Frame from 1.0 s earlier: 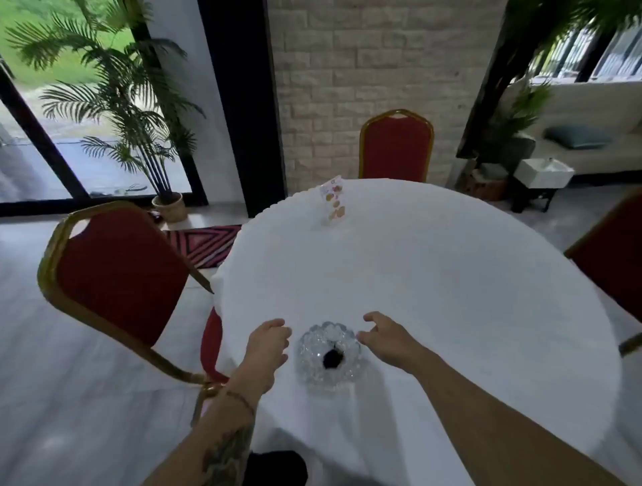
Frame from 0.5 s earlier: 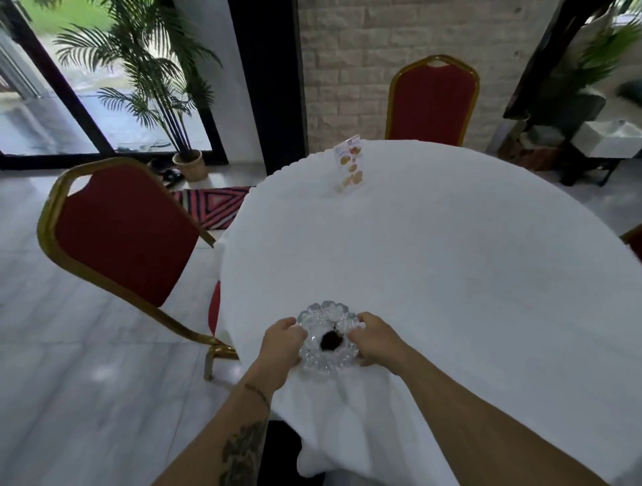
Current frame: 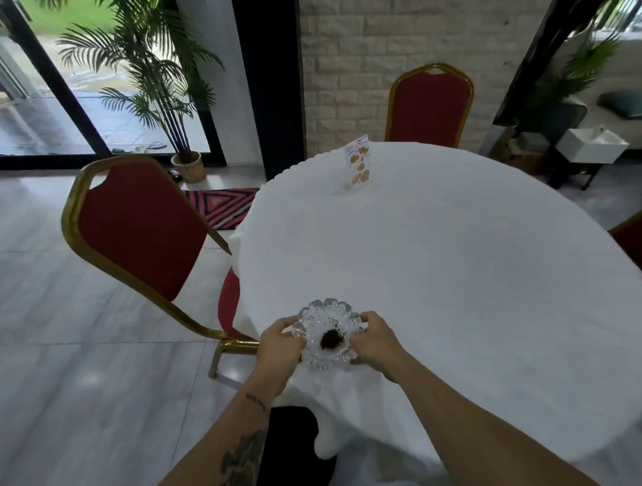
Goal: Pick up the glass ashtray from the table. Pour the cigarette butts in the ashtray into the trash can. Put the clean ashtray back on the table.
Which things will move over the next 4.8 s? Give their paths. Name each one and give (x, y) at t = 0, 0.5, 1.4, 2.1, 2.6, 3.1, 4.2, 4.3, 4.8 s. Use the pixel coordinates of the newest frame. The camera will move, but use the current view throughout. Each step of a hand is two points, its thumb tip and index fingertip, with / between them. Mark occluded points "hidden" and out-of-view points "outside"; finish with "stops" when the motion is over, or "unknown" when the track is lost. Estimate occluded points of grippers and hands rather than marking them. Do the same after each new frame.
glass ashtray: (328, 334) (230, 403) (262, 430) (275, 424) (276, 438) (277, 445) (283, 439) (283, 438) (283, 430)
left hand: (302, 345)/(303, 323) (206, 412)/(216, 380) (244, 439)/(244, 419) (261, 428)/(265, 421) (266, 447)/(270, 425) (258, 447)/(271, 424) (266, 444)/(277, 422) (269, 443)/(279, 419) (270, 437)/(275, 420)
right hand: (355, 342)/(355, 320) (257, 415)/(257, 391) (280, 429)/(278, 418) (298, 425)/(287, 415) (291, 440)/(290, 427) (290, 447)/(285, 428) (296, 443)/(289, 418) (294, 441)/(290, 418) (301, 421)/(297, 408)

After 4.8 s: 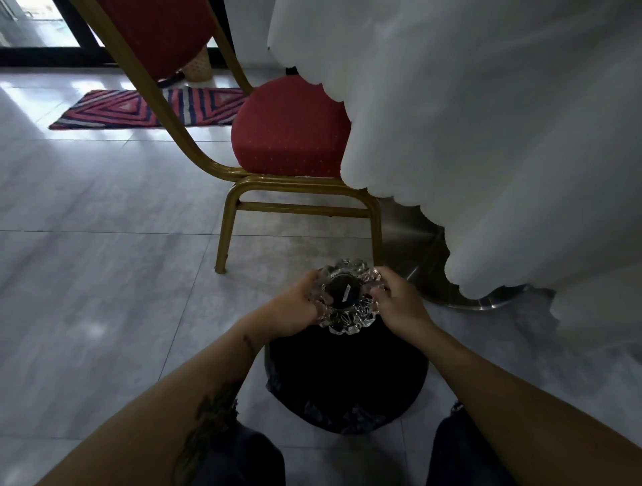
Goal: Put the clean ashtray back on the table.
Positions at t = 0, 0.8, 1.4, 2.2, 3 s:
glass ashtray: (347, 296) (299, 178) hidden outside outside
left hand: (324, 306)/(331, 283) (229, 157)/(255, 129) unknown
right hand: (374, 289)/(364, 274) (373, 166)/(350, 139) unknown

